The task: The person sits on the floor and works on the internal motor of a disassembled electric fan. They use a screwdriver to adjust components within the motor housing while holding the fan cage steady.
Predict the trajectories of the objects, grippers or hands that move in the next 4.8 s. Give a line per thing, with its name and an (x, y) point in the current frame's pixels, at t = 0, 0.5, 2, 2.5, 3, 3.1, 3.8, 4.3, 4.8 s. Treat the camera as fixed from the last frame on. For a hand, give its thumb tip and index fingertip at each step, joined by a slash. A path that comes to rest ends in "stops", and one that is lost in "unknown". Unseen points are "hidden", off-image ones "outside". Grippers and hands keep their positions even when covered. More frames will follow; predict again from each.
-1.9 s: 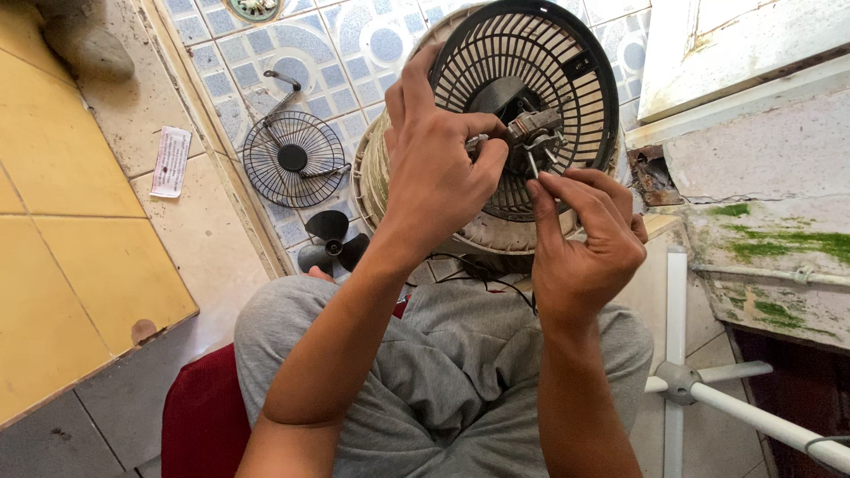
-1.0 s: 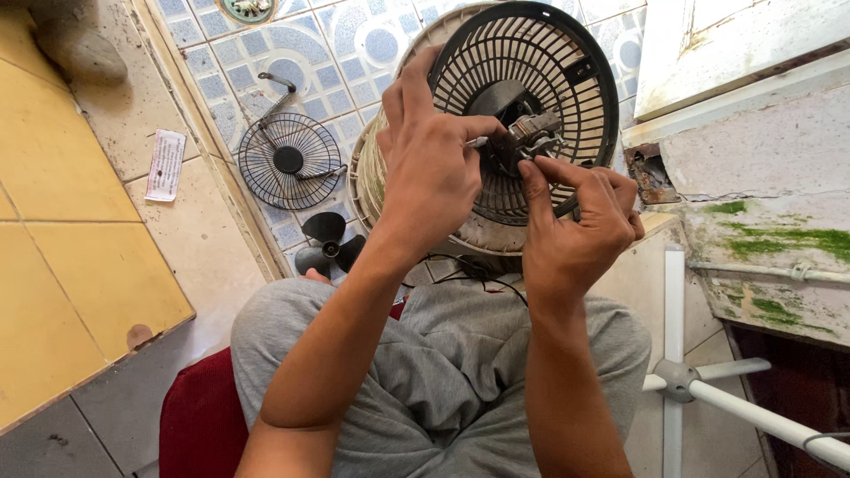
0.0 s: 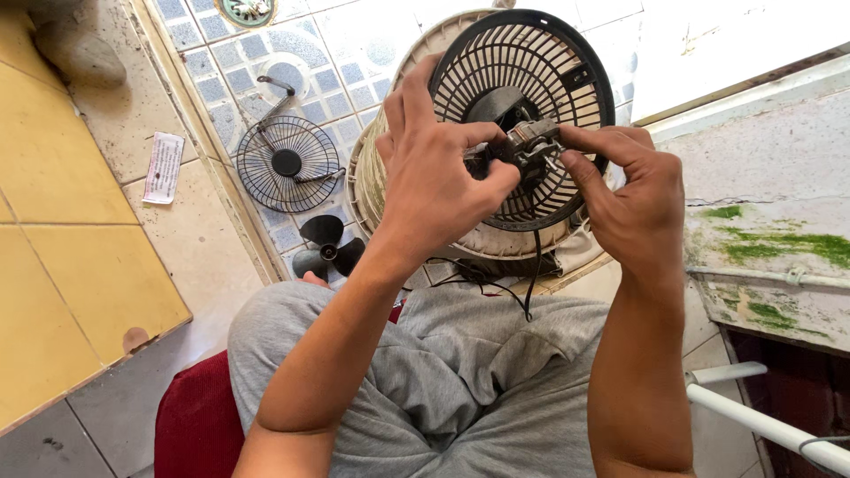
left hand: (497, 175)/(500, 154) (526, 172)/(503, 146) (518, 180)/(500, 157) (512, 185)/(500, 163) (495, 197)/(504, 168) (475, 184)/(502, 158) (455, 165)/(502, 162) (461, 163)/(502, 157) (476, 160)/(489, 175)
right hand: (562, 157)/(563, 129) (562, 158)/(560, 133) (576, 167)/(549, 128) (573, 164)/(550, 134) (577, 167)/(553, 141) (582, 171)/(552, 141) (589, 165)/(574, 131) (454, 239)/(478, 190) (441, 245)/(466, 175)

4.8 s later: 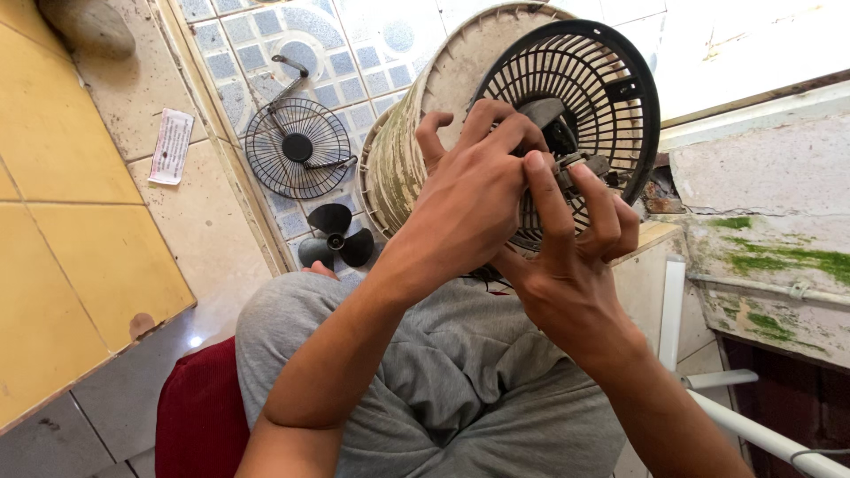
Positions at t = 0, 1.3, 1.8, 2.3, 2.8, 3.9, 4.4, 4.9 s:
left hand: (525, 167)/(535, 182) (534, 193)/(547, 168) (572, 213)/(544, 169) (571, 221)/(549, 170) (556, 194)/(551, 166) (541, 147)/(546, 143) (546, 149)/(546, 142) (551, 170)/(551, 146)
right hand: (476, 250)/(512, 182) (549, 263)/(561, 260) (551, 251)/(571, 242) (649, 266)/(660, 259) (684, 185)/(690, 172) (622, 178)/(606, 173) (628, 174)/(602, 165) (628, 198)/(604, 164)

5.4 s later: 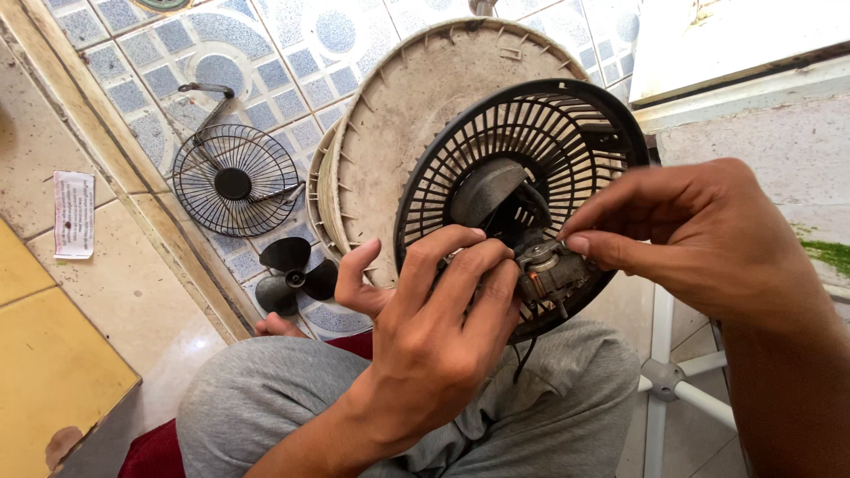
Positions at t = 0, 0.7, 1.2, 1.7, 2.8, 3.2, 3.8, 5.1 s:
black fan cage with motor: (521, 210) (522, 215) (523, 220) (523, 222) (524, 232) (525, 229) (530, 243) (527, 237)
left hand: (514, 299)/(509, 267) (508, 299)/(505, 270) (507, 301)/(502, 270) (501, 302)/(497, 272) (525, 333)/(535, 239) (557, 292)/(601, 219) (534, 287)/(580, 214) (549, 291)/(614, 232)
right hand: (585, 247)/(577, 235) (618, 267)/(599, 243) (599, 298)/(583, 239) (587, 299)/(589, 242) (587, 288)/(612, 252) (588, 281)/(617, 242) (584, 289)/(607, 248) (575, 305)/(595, 270)

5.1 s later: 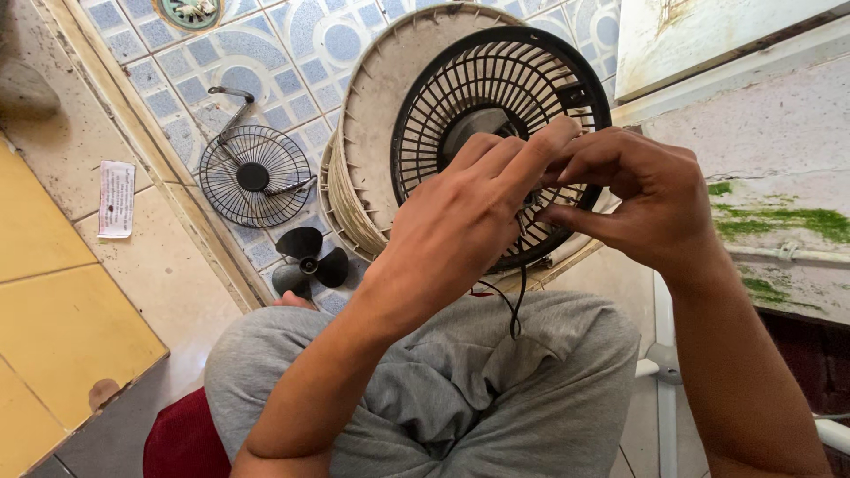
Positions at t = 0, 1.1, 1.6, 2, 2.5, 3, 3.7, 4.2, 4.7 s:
screwdriver with flag-pattern handle: hidden hidden hidden hidden hidden hidden (500, 373) (683, 290) (597, 275)
left hand: (523, 192)/(564, 115) (509, 203)/(563, 118) (528, 188)/(574, 116) (512, 195)/(563, 110) (522, 209)/(563, 117) (530, 212)/(551, 115) (531, 204)/(543, 122) stops
right hand: (550, 212)/(563, 177) (553, 223)/(563, 192) (461, 401)/(454, 392) (382, 307)/(383, 276) (377, 284)/(381, 252) (388, 283)/(383, 255) (500, 378)/(486, 357) (710, 306)/(699, 248) (592, 298)/(598, 241)

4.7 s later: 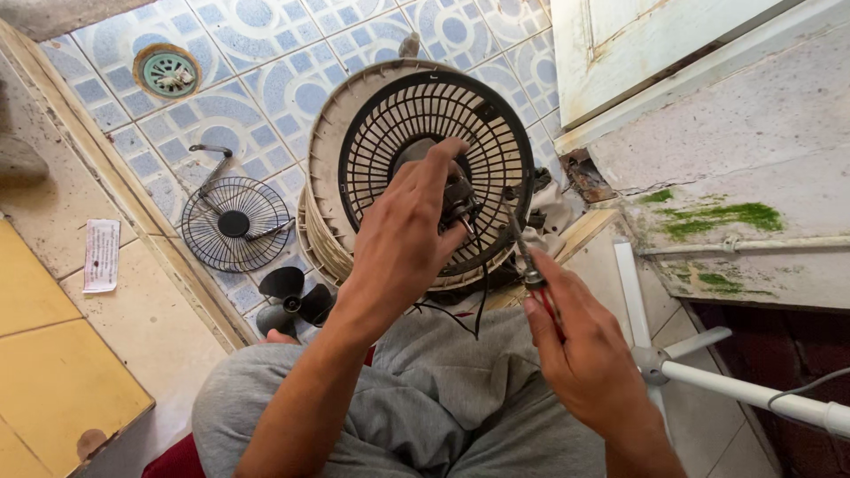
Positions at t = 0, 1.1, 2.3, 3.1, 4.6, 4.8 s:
screwdriver with flag-pattern handle: (534, 279) (515, 273) (532, 266) (532, 271) (537, 262) (527, 268)
left hand: (465, 226)/(460, 149) (462, 224)/(457, 147) (462, 223)/(453, 149) (457, 221)/(454, 146) (459, 220)/(441, 144) (456, 215)/(440, 148)
right hand: (532, 300)/(532, 249) (520, 297)/(514, 246) (533, 297)/(546, 257) (554, 302)/(568, 279) (556, 308)/(590, 275) (544, 324)/(580, 278)

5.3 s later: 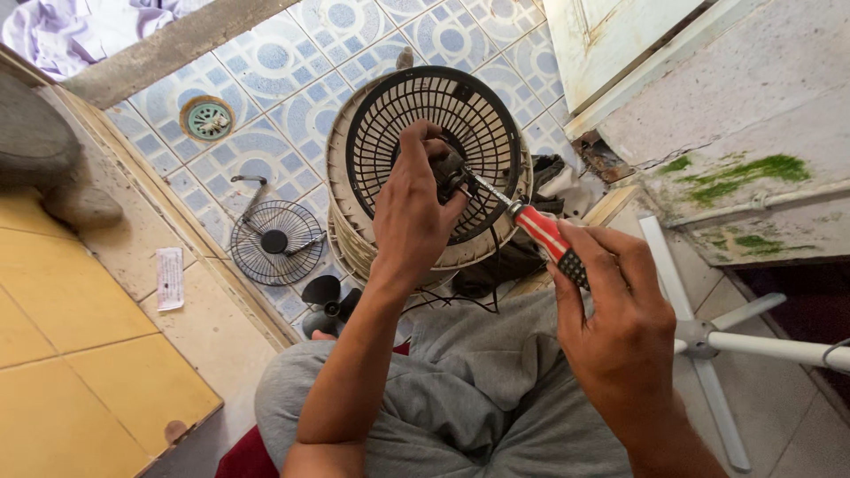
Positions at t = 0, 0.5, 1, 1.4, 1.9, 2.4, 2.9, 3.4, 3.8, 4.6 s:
left hand: (464, 189)/(432, 135) (461, 188)/(430, 133) (460, 186)/(429, 135) (458, 185)/(428, 135) (456, 187)/(424, 134) (457, 185)/(427, 136) (459, 186)/(430, 121) (458, 180)/(430, 120) (458, 169)/(431, 127) (456, 177)/(433, 136)
right hand: (553, 268)/(569, 224) (547, 275)/(578, 232) (553, 271)/(577, 223) (559, 256)/(567, 236) (558, 261)/(579, 223) (528, 273)/(561, 241) (542, 261)/(555, 226) (532, 264)/(545, 232) (529, 269)/(551, 230) (547, 272)/(569, 241)

